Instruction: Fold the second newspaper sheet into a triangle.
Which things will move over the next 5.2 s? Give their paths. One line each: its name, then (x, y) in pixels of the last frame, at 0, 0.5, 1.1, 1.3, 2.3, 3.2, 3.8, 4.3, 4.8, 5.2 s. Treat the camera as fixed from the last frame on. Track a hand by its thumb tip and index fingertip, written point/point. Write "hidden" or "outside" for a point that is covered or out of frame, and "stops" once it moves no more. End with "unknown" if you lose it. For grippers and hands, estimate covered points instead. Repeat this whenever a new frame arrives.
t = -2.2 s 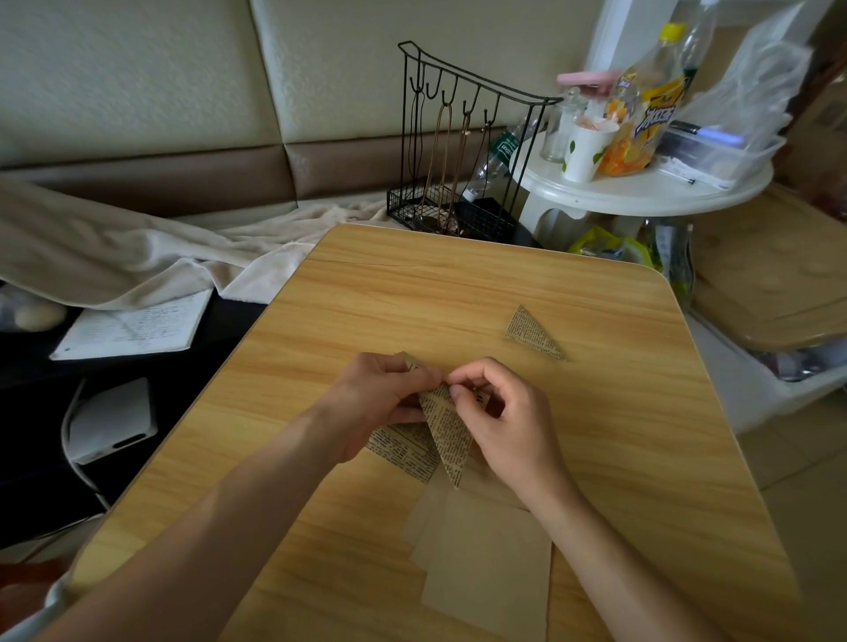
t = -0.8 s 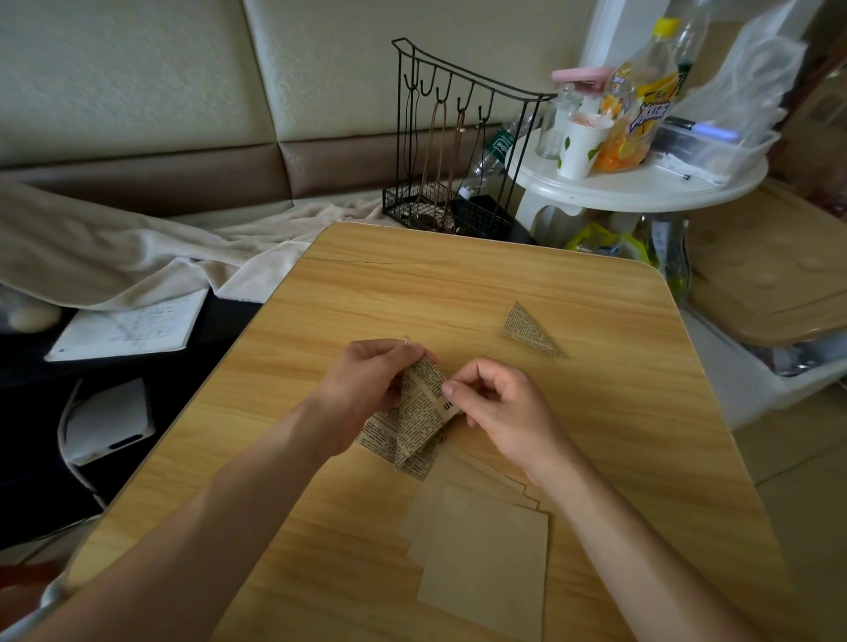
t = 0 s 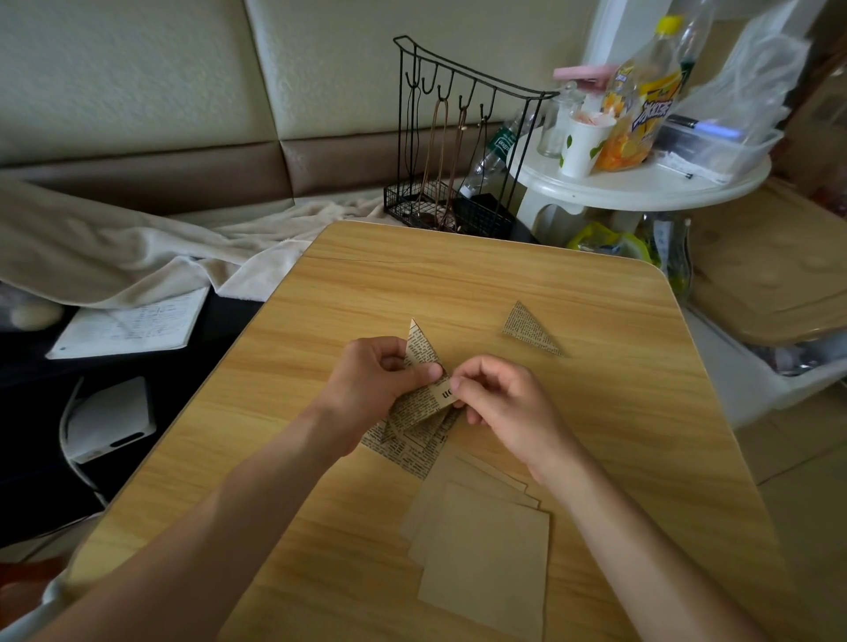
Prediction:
folded newspaper-print sheet: (422, 390) (426, 376) (425, 367) (425, 367) (415, 383) (423, 390) (415, 403) (413, 405) stops
left hand: (441, 370)/(431, 370) (448, 383)/(438, 371) (449, 379)/(441, 373) (450, 382)/(445, 376) (439, 364)/(435, 375) (442, 364)/(442, 374) (432, 351)/(425, 367) (425, 347)/(420, 355) (424, 345)/(423, 355) (415, 342)/(424, 350)
right hand: (450, 379)/(447, 388) (462, 372)/(449, 381) (456, 379)/(449, 381) (454, 377)/(449, 384) (452, 381)/(450, 393) (447, 377)/(451, 396) (444, 390)/(449, 402) (445, 395)/(445, 406) (445, 395)/(444, 406) (441, 401)/(442, 411)

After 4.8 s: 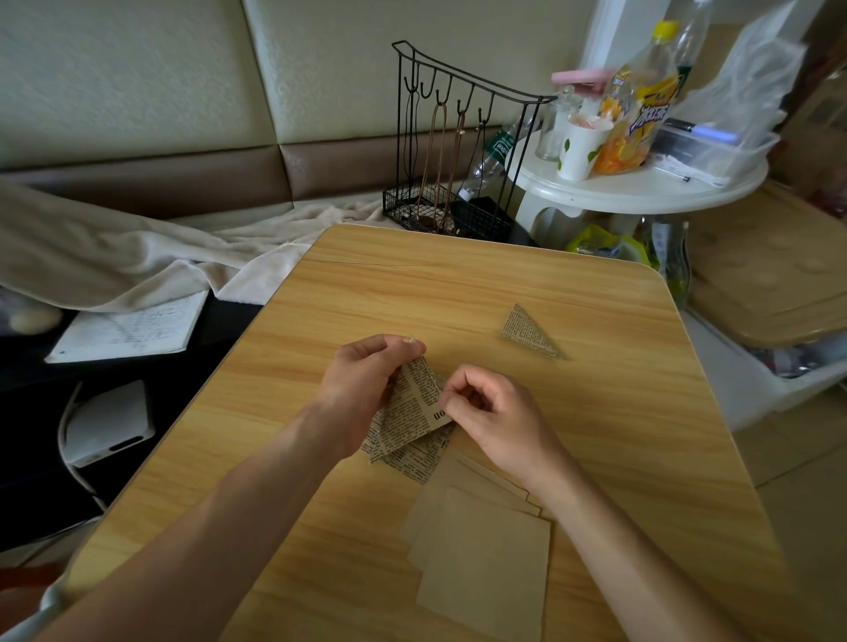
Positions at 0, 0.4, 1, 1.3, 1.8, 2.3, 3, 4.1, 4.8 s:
folded newspaper-print sheet: (412, 409) (408, 414) (416, 419) (426, 425) (431, 430) (415, 411) (406, 393) (446, 410) (451, 394)
left hand: (423, 349)/(422, 358) (413, 345)/(423, 354) (426, 350)/(429, 365) (442, 358)/(442, 373) (443, 363)/(444, 381) (428, 348)/(426, 362) (409, 333)/(412, 348) (442, 381)/(444, 391) (421, 378)/(412, 389)
right hand: (444, 398)/(442, 409) (440, 404)/(441, 415) (438, 386)/(438, 399) (444, 383)/(448, 396) (447, 378)/(445, 395) (442, 388)/(439, 403) (440, 392)/(442, 408) (472, 358)/(470, 377) (486, 354)/(484, 374)

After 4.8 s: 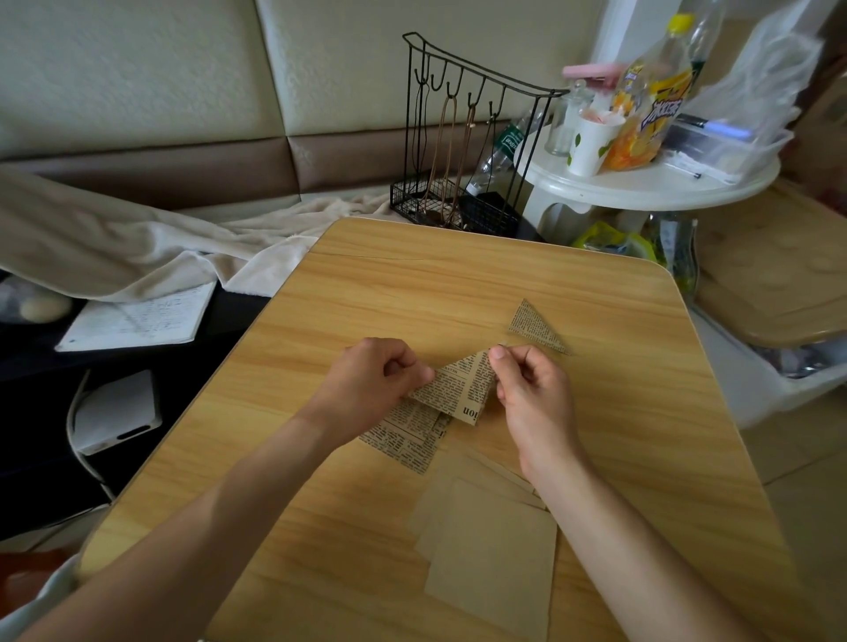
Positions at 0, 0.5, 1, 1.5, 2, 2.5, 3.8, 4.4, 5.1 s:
folded newspaper-print sheet: (459, 388) (461, 385) (438, 410) (433, 405) (433, 410) (434, 405) (437, 414) (435, 414) (435, 428)
left hand: (430, 371)/(421, 382) (420, 377)/(410, 387) (449, 369)/(444, 370) (439, 361)/(439, 368) (445, 357)/(444, 366) (436, 357)/(444, 365) (450, 371)/(463, 362) (448, 369)/(453, 365) (463, 379)/(462, 380)
right hand: (495, 349)/(493, 368) (502, 348)/(496, 360) (462, 360)/(461, 375) (462, 364)/(459, 374) (447, 377)/(451, 375) (461, 380)/(452, 379) (464, 359)/(462, 372) stops

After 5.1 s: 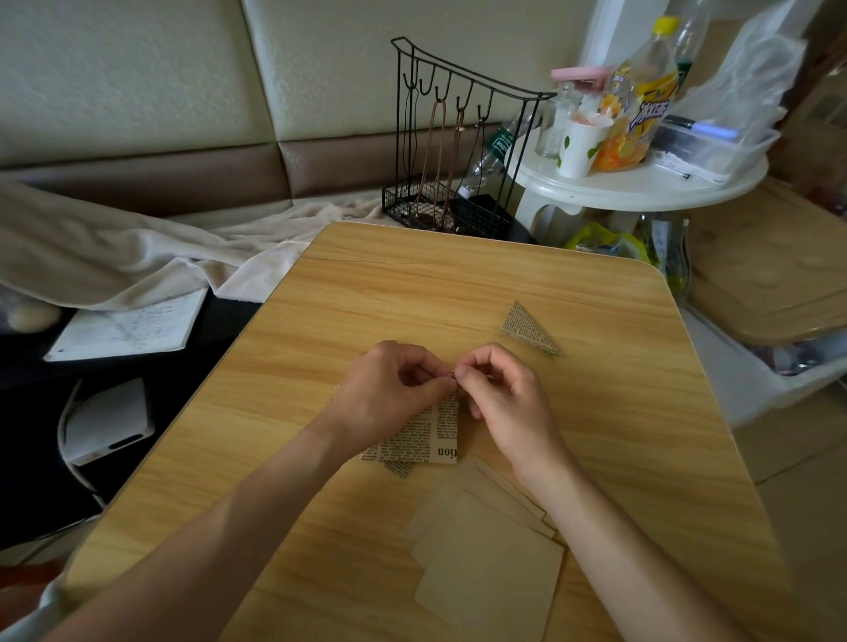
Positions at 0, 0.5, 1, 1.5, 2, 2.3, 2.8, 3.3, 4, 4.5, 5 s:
folded newspaper-print sheet: (426, 433) (416, 434) (414, 417) (424, 413) (418, 397) (424, 396) (421, 404) (424, 419) (448, 419) (438, 437) (433, 441)
left hand: (454, 383)/(453, 384) (447, 381)/(447, 395) (442, 360)/(440, 364) (437, 353)/(435, 361) (429, 364)/(430, 362) (439, 372)/(440, 367) (430, 347)/(424, 370) (429, 356)/(424, 361) (441, 368)/(442, 373) (446, 376)/(442, 385) (447, 374)/(441, 383)
right hand: (457, 368)/(456, 376) (451, 378)/(449, 378) (437, 378)/(439, 392) (435, 386)/(440, 393) (442, 383)/(443, 388) (453, 368)/(445, 383) (445, 384)/(448, 395) (444, 380)/(446, 384) (463, 364)/(452, 373) (455, 365)/(448, 375) (454, 371)/(446, 379)

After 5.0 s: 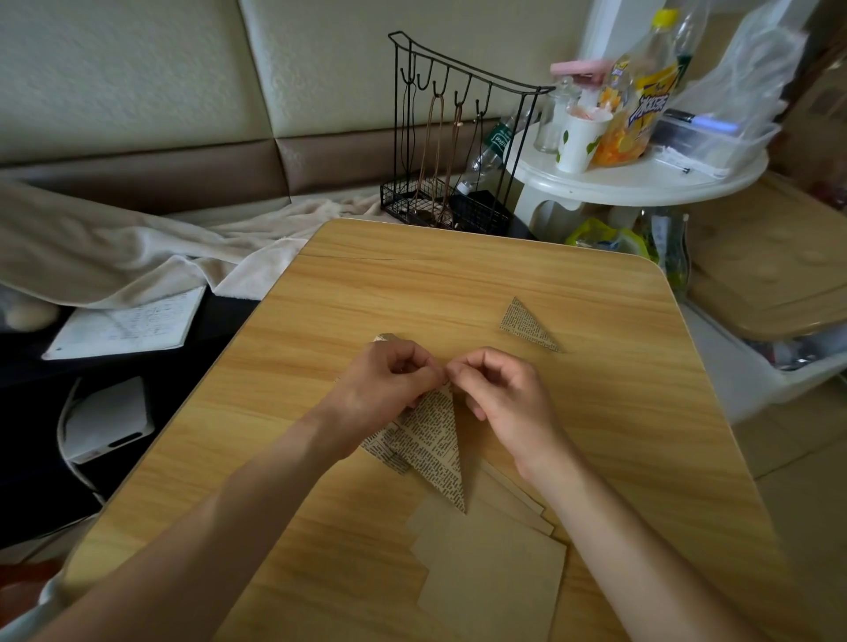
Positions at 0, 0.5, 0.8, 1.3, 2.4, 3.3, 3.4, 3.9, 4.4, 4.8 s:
folded newspaper-print sheet: (431, 437) (432, 436) (431, 434) (431, 437) (428, 438) (441, 444) (441, 443) (442, 443) (444, 445) (434, 418)
right hand: (452, 367)/(445, 375) (454, 364)/(447, 372) (459, 366)/(448, 373) (451, 369)/(447, 377) (450, 372)/(447, 379) (455, 368)/(450, 381) (464, 363)/(450, 378) (453, 366)/(449, 379) (451, 375)/(452, 381) (467, 355)/(465, 371)

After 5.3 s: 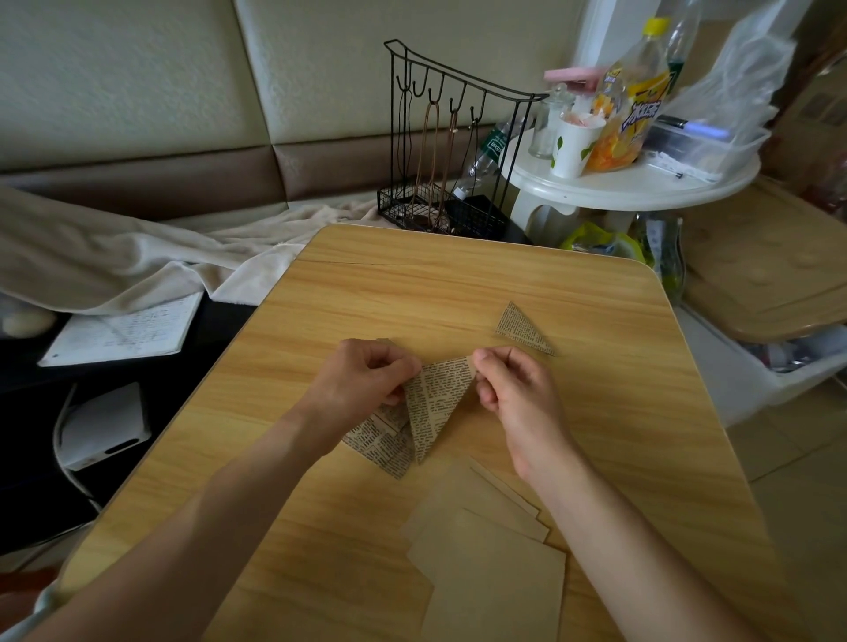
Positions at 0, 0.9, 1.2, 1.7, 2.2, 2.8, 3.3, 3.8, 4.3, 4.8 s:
folded newspaper-print sheet: (434, 398) (437, 380) (437, 375) (437, 394) (440, 384) (436, 383) (440, 395) (437, 404) (432, 408) (427, 411)
left hand: (417, 362)/(420, 375) (446, 405)/(434, 364) (443, 372)/(435, 365) (429, 367)/(432, 375) (464, 411)/(442, 375) (450, 398)/(450, 387) (443, 373)/(444, 356) (442, 371)/(444, 361) (436, 381)/(441, 369) (432, 377)/(434, 368)
right hand: (474, 355)/(471, 368) (462, 356)/(459, 368) (451, 358)/(450, 364) (453, 363)/(450, 371) (455, 364)/(448, 371) (444, 372)/(447, 376) (458, 354)/(455, 368) (461, 362)/(461, 362) (457, 362)/(454, 372) (451, 374)/(451, 366)

